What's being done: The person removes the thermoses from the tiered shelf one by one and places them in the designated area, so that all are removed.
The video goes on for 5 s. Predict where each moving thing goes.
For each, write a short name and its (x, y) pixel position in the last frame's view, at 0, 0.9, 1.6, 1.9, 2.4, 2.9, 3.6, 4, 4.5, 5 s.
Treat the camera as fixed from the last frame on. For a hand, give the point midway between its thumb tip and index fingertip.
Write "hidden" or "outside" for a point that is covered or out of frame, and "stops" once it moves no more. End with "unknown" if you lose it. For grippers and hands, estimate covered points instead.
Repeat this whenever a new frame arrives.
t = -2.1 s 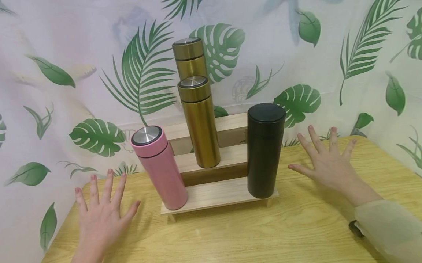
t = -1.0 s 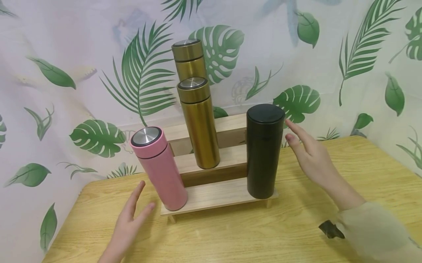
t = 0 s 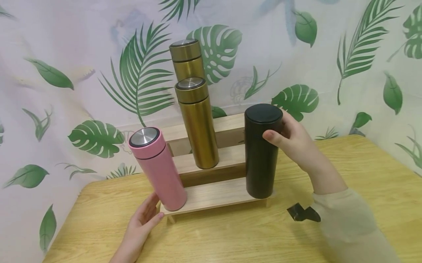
black thermos: (262, 152) (277, 149) (312, 138) (320, 133) (327, 132) stops
pink thermos: (160, 171) (160, 171) (160, 171) (160, 171) (160, 171) (160, 171) (160, 171) (160, 171) (162, 172) (168, 175)
right hand: (263, 122) (276, 119) (309, 108) (321, 106) (331, 104) (339, 95) (207, 141) (162, 150) (160, 150) (173, 149)

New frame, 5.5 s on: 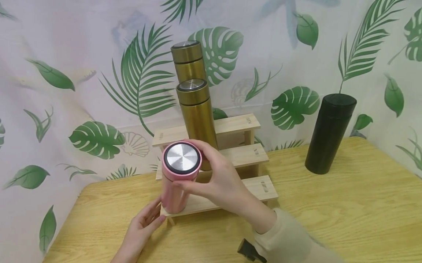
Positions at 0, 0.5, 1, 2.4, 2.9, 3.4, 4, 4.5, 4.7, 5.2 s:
pink thermos: (177, 180) (212, 179) (264, 153) (281, 135) stops
gold thermos: (200, 125) (200, 125) (200, 125) (200, 125) (200, 125) (200, 125) (206, 127) (214, 132) (219, 135) (262, 143)
right hand: (189, 161) (210, 147) (264, 114) (286, 107) (287, 102) (215, 99) (209, 100) (224, 103) (231, 113) (260, 114)

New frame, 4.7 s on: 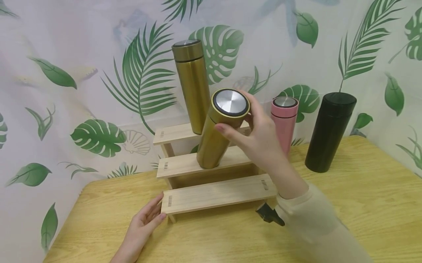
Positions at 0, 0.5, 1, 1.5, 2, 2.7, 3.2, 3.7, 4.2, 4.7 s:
gold thermos: (219, 132) (262, 141) (311, 147) (343, 157) (342, 158) (344, 152) stops
gold thermos: (194, 88) (194, 88) (194, 88) (194, 88) (194, 88) (194, 88) (194, 88) (194, 88) (201, 89) (209, 94)
right hand: (231, 111) (260, 112) (313, 109) (346, 117) (349, 123) (312, 106) (221, 81) (197, 63) (202, 62) (218, 69)

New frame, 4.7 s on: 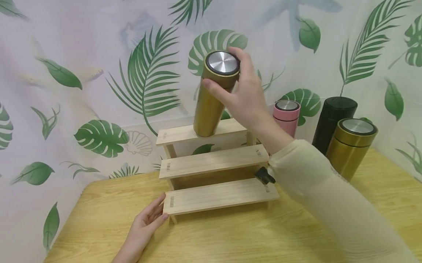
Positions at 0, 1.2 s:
gold thermos: (214, 96) (301, 154)
right hand: (223, 72) (297, 120)

